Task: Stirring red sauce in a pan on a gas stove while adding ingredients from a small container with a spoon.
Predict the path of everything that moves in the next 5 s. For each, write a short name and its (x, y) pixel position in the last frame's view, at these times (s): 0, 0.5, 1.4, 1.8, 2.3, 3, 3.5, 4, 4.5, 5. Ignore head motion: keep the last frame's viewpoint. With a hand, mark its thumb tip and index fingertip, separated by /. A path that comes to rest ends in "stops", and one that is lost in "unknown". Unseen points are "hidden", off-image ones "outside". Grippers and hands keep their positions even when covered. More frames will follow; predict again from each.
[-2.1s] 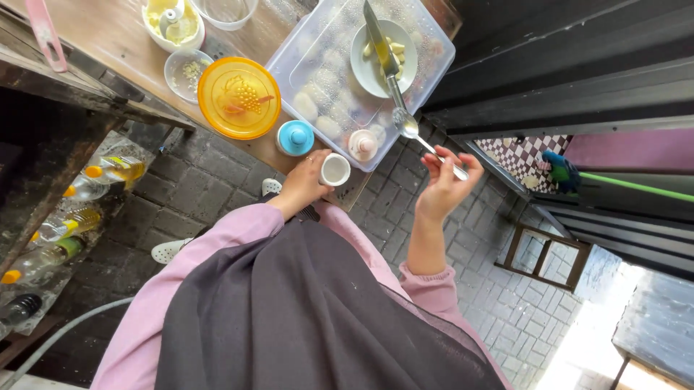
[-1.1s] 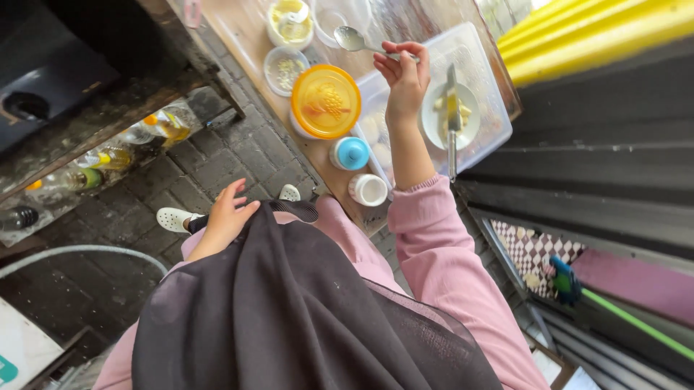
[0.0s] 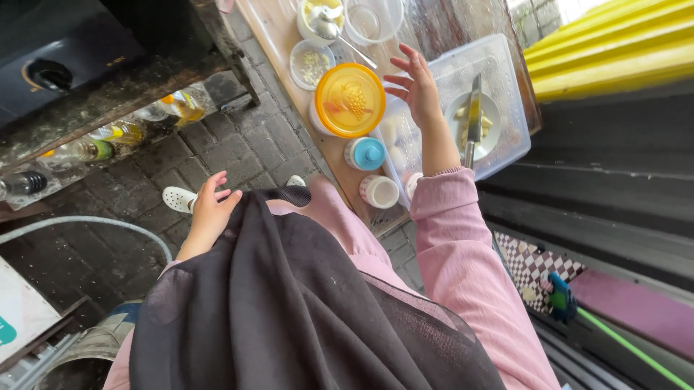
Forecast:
pink jar lid: (413, 184) (413, 184) (381, 190) hidden hidden hidden hidden hidden hidden hidden
left hand: (238, 192)/(225, 172) (279, 183)/(274, 165) (257, 187)/(254, 170) (186, 182)/(181, 163) outside outside outside outside outside outside
right hand: (415, 56)/(400, 46) (424, 206)/(434, 198) (381, 194)/(390, 189) (328, 173)/(340, 158) outside outside outside outside outside outside

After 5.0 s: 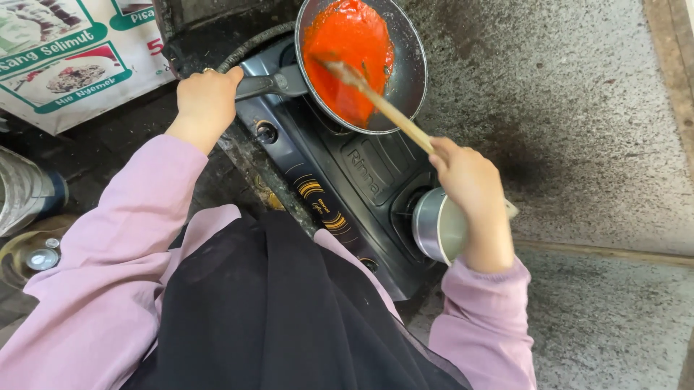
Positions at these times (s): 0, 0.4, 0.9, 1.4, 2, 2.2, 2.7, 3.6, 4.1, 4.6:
wooden spatula: (412, 131) (403, 110) (500, 149) (495, 147) (461, 153) (440, 120) (468, 148) (463, 166) (468, 169) (481, 173)
left hand: (207, 103)/(231, 82) (208, 102)/(230, 80) (212, 102)/(232, 81) (214, 101)/(233, 81) (214, 101)/(235, 82) (214, 99)/(234, 80) (259, 138)/(248, 138) (272, 133)/(267, 134) (273, 134)/(267, 133) (159, 86)/(155, 76)
right hand: (437, 159)/(436, 144) (431, 147)/(432, 133) (511, 156)/(503, 145) (502, 152)/(491, 143) (478, 163)/(470, 152) (458, 140)/(458, 137) (492, 174)/(489, 161) (487, 190)/(483, 177) (491, 193)/(488, 180) (506, 194)/(501, 179)

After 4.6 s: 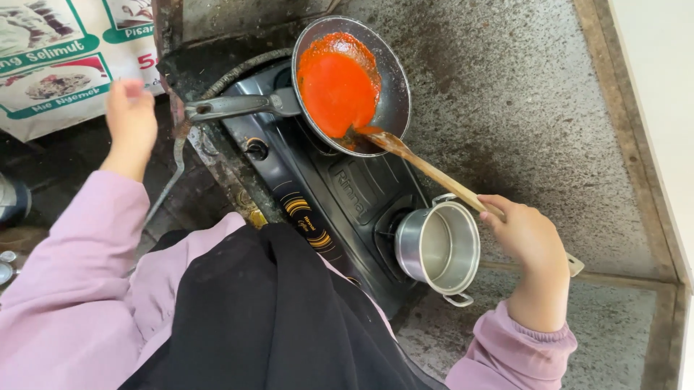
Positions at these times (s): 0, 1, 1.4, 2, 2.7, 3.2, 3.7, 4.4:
wooden spatula: (461, 192) (419, 151) (385, 136) (384, 130) (388, 157) (397, 165) (416, 183) (416, 143)
left hand: (151, 97)/(148, 87) (214, 112)/(219, 94) (216, 116)/(221, 100) (215, 111)/(221, 103) (213, 107)/(220, 100) (211, 104)/(219, 101) (211, 108)/(220, 102) (199, 112)/(219, 98)
right hand: (484, 212)/(478, 199) (440, 187)/(438, 172) (391, 172)/(395, 158) (390, 168)/(394, 154) (409, 188)/(407, 172) (422, 192)/(416, 175) (441, 205)/(434, 190) (441, 171)/(434, 156)

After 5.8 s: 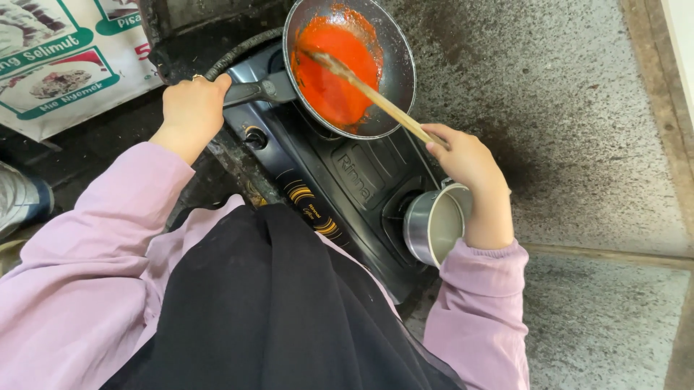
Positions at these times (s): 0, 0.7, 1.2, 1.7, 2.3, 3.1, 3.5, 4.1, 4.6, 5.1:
wooden spatula: (401, 117) (410, 110) (427, 141) (459, 130) (468, 90) (435, 61) (452, 61) (381, 110) (373, 117) (366, 123)
right hand: (432, 144)/(421, 129) (448, 135)/(437, 123) (460, 160)/(448, 146) (481, 151)/(475, 134) (490, 118)/(477, 92) (472, 76)/(449, 65) (492, 89)/(465, 71) (390, 160)/(396, 140) (378, 162)/(387, 141) (382, 169)/(385, 148)

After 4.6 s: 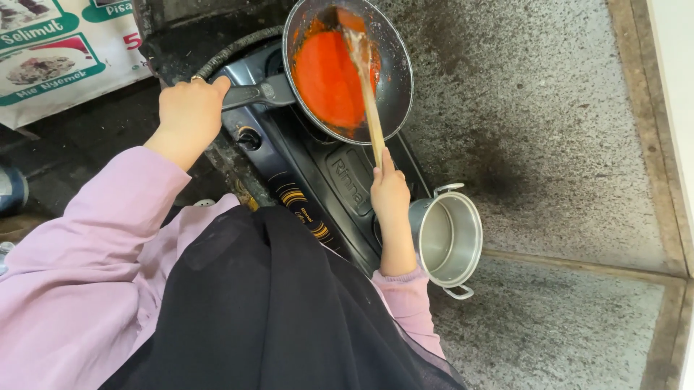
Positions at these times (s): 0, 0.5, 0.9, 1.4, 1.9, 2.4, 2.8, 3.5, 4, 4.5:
wooden spatula: (374, 125) (367, 130) (378, 127) (385, 137) (400, 137) (432, 170) (443, 175) (412, 142) (404, 145) (404, 146)
left hand: (194, 110)/(213, 91) (200, 105)/(214, 92) (191, 111)/(213, 90) (194, 110)/(214, 89) (194, 111)/(215, 89) (194, 113)/(214, 92) (195, 111)/(215, 91) (204, 104)/(213, 98) (201, 104)/(207, 102) (202, 102)/(209, 104)
right hand: (378, 169)/(386, 149) (381, 176)/(385, 155) (398, 171)/(398, 150) (410, 176)/(407, 155) (428, 179)/(424, 157) (456, 194)/(447, 174) (467, 193)/(457, 178) (436, 177)/(432, 158) (425, 172)/(424, 156) (432, 170)/(428, 155)

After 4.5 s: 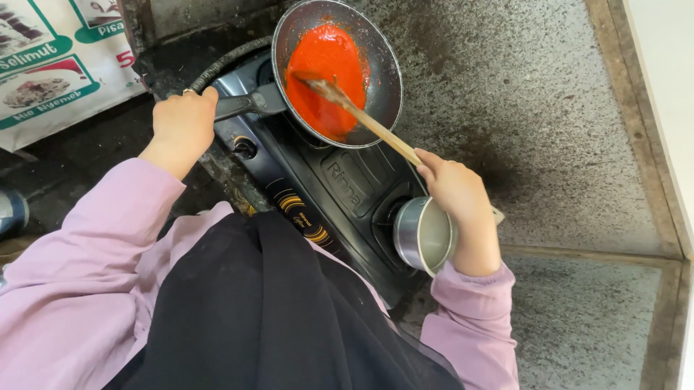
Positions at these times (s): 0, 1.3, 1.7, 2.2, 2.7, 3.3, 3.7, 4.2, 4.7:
wooden spatula: (395, 143) (393, 127) (414, 135) (466, 156) (454, 125) (448, 100) (447, 85) (427, 74) (391, 106)
left hand: (193, 112)/(200, 113) (193, 111)/(200, 111) (194, 111)/(201, 109) (190, 121)/(205, 103) stops
right hand: (423, 165)/(419, 151) (420, 152)/(416, 137) (433, 155)/(430, 141) (482, 163)/(473, 153) (474, 138)/(468, 128) (470, 118)/(466, 99) (479, 104)/(466, 87) (464, 95)/(452, 81) (433, 139)/(433, 129)

